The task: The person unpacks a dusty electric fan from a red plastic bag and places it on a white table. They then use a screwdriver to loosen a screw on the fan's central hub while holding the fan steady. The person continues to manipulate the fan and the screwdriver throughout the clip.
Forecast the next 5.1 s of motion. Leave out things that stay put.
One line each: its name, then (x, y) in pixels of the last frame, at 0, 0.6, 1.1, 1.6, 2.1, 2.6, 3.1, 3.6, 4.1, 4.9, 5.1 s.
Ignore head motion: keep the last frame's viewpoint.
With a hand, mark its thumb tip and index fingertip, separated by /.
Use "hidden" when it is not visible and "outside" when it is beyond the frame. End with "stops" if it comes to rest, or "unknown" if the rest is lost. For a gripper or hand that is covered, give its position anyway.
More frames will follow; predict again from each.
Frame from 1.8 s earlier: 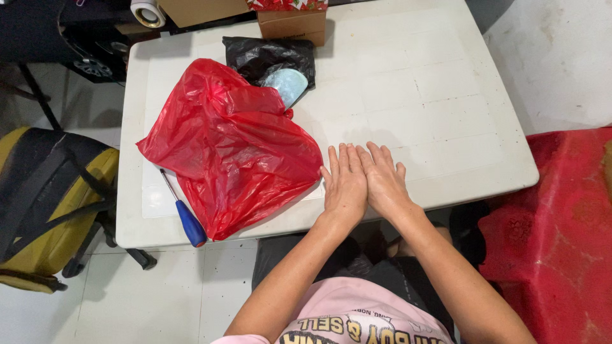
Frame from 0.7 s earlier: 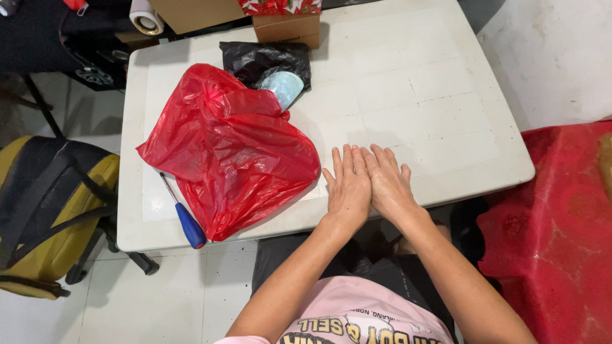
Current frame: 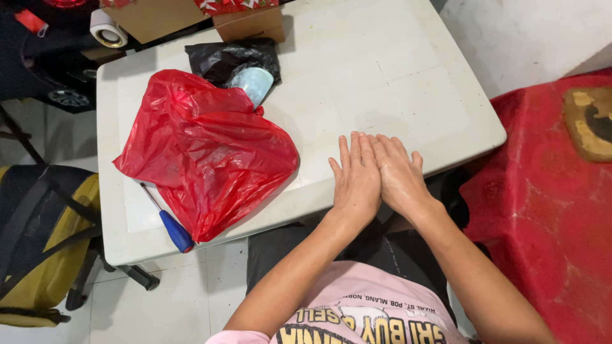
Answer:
red plastic bag: (204, 153) (204, 153) (204, 153) (204, 153) (204, 153) (204, 153) (189, 139) (197, 135) stops
blue-handled screwdriver: (169, 221) (169, 221) (169, 221) (169, 221) (169, 221) (169, 221) (166, 206) (151, 151) (329, 103) (317, 98) (317, 98)
grey and yellow rag: hidden outside outside outside (464, 204) (356, 120) (361, 102) stops
cardboard box with gift-wrapped top: (247, 18) (247, 18) (247, 18) (247, 18) (247, 18) (247, 18) (247, 18) (247, 18) (247, 18) (247, 18) outside
left hand: (370, 178)/(360, 134) (468, 219)/(478, 170) (606, 340)/outside outside (459, 215)/(458, 164) (277, 131)/(237, 97) (197, 217)/(159, 214) (205, 166)/(175, 163) (279, 103)/(258, 73) (247, 39)/(240, 57) (230, 23)/(229, 55)
right hand: (370, 165)/(371, 136) (463, 216)/(463, 187) (606, 301)/outside (606, 326)/outside (459, 199)/(458, 184) (365, 107)/(358, 93) (249, 140)/(245, 120) (235, 156)/(230, 137) (333, 112)/(341, 105) (296, 52)/(303, 42) (281, 38)/(290, 27)

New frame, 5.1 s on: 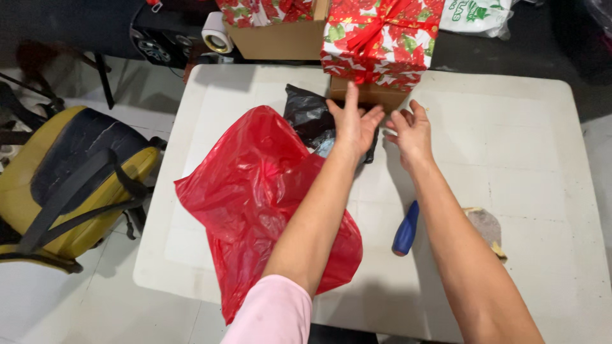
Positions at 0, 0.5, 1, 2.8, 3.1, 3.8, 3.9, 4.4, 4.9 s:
red plastic bag: (266, 203) (266, 203) (266, 203) (266, 203) (266, 203) (269, 209) (266, 217) (264, 168) (305, 171)
dusty light blue electric fan: (325, 147) (325, 147) (325, 147) (325, 147) (325, 147) (342, 169) (343, 178) (272, 75) (256, 212)
cardboard box with gift-wrapped top: (376, 57) (379, 38) (380, 25) (370, 46) stops
left hand: (350, 84)/(329, 102) (364, 32)/(357, 49) (375, 20)/(348, 37) (351, 134)/(331, 116) (318, 154)/(300, 128) (262, 229)/(231, 218) (265, 230)/(241, 219) (324, 201)/(322, 185) (351, 272)/(352, 246)
right hand: (395, 114)/(410, 101) (400, 63)/(400, 56) (403, 52)/(413, 28) unknown

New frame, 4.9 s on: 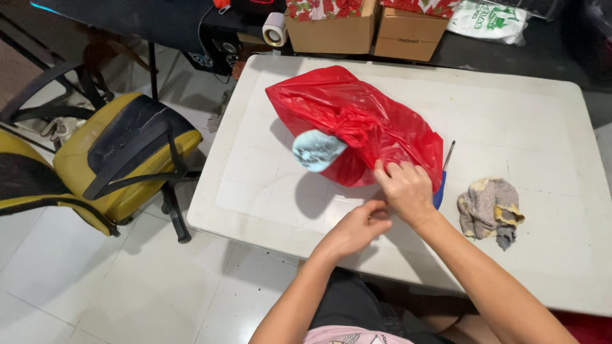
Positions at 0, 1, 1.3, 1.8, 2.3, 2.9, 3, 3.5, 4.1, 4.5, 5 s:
red plastic bag: (359, 124) (372, 124) (372, 128) (392, 152) (393, 159) (399, 158) (400, 158) (400, 160) (407, 152) (401, 148) (400, 145)
dusty light blue electric fan: (320, 149) (375, 192) (391, 195) (446, 205) stops
left hand: (387, 223)/(386, 206) (366, 166)/(370, 153) (367, 170)/(369, 161) (394, 189)/(395, 181) (398, 197)/(403, 195) (411, 202)/(412, 196) (414, 203)/(414, 199) (412, 198)/(405, 191) (330, 151)/(331, 150) (369, 174)/(365, 166) (337, 166)/(347, 131)
right hand: (387, 178)/(378, 164) (388, 173)/(396, 165) (404, 196)/(411, 196) (437, 184)/(428, 178) (449, 190)/(447, 181) (432, 204)/(434, 194) (443, 196)/(444, 190) (456, 187)/(449, 180) (514, 186)/(511, 174) (476, 192)/(450, 177) (447, 197)/(439, 193)

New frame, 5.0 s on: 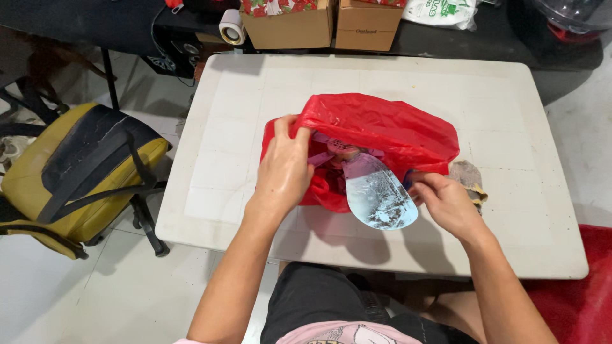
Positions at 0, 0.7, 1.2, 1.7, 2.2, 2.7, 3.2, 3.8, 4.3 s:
red plastic bag: (361, 139) (354, 143) (355, 141) (359, 128) (360, 138) (349, 145) (363, 127) (381, 148) (360, 150)
dusty light blue electric fan: (365, 177) (368, 176) (373, 173) (392, 161) (405, 173) (398, 175) (439, 195) (421, 196) (422, 206)
left hand: (304, 165)/(310, 128) (326, 224)/(328, 225) (360, 203)/(367, 197) (344, 181)/(366, 178) (326, 161)/(347, 152) (355, 192)/(366, 185) (284, 130)/(287, 129) (312, 148)/(305, 152) (250, 87)/(252, 100)
right hand: (415, 185)/(408, 181) (396, 172)/(384, 178) (397, 172)/(392, 174) (434, 167)/(424, 168) (445, 181)/(433, 181) (433, 184)/(421, 183) (457, 183)/(443, 176) (441, 183)/(433, 178) (454, 204)/(438, 195)

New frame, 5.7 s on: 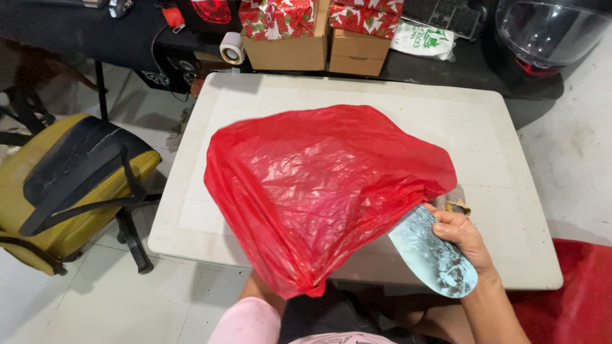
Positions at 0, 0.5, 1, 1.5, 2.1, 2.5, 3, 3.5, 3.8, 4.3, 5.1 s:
red plastic bag: (320, 186) (323, 161) (327, 150) (333, 158) (384, 120) (380, 163) (377, 177) (381, 187) (372, 162) (363, 152) (371, 135)
dusty light blue electric fan: (423, 241) (391, 211) (363, 196) (362, 205) (427, 136) (445, 201) (458, 236) (464, 249) (414, 231) (381, 220) (377, 196)
left hand: (304, 187)/(329, 173) (402, 258)/(410, 242) (397, 209)/(396, 197) (413, 238)/(414, 216) (353, 243)/(367, 225) (298, 157)/(316, 151) (274, 115)/(277, 115) (299, 131)/(295, 134) (258, 89)/(255, 93) (289, 86)/(274, 64) (295, 229)/(301, 226)
right hand: (434, 226)/(418, 220) (416, 205)/(401, 199) (390, 192)/(381, 188) (381, 188)/(375, 187) (480, 129)/(466, 125) (467, 179)/(453, 176) (471, 213)/(464, 215) (474, 223)/(468, 224) (486, 250)/(475, 255) (446, 235)/(436, 236) (441, 211)/(426, 197)

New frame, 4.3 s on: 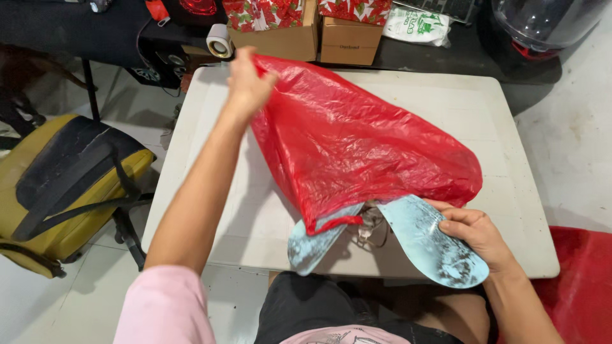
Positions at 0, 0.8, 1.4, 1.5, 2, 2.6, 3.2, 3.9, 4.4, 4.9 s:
red plastic bag: (356, 143) (361, 127) (357, 135) (357, 135) (332, 149) (344, 145) (321, 132) (373, 123) (304, 106) (321, 103)
dusty light blue electric fan: (375, 212) (371, 188) (352, 200) (347, 202) (364, 256) (356, 227) (343, 199) (386, 202) (389, 209) (344, 208)
left hand: (277, 76)/(259, 53) (285, 227)/(291, 223) (343, 138)/(347, 122) (408, 156)/(416, 123) (450, 167)/(454, 167) (432, 119)/(437, 117) (302, 74)/(288, 51) (284, 116)/(289, 114) (198, 68)/(190, 54) (341, 106)/(314, 79)
right hand: (441, 226)/(431, 228) (436, 202)/(421, 187) (408, 224)/(404, 228) (401, 229)/(397, 232) (378, 252)/(373, 250) (375, 257)/(366, 251) (386, 259)/(378, 256) (447, 281)/(439, 275) (455, 281)/(449, 278) (404, 267)/(395, 263)

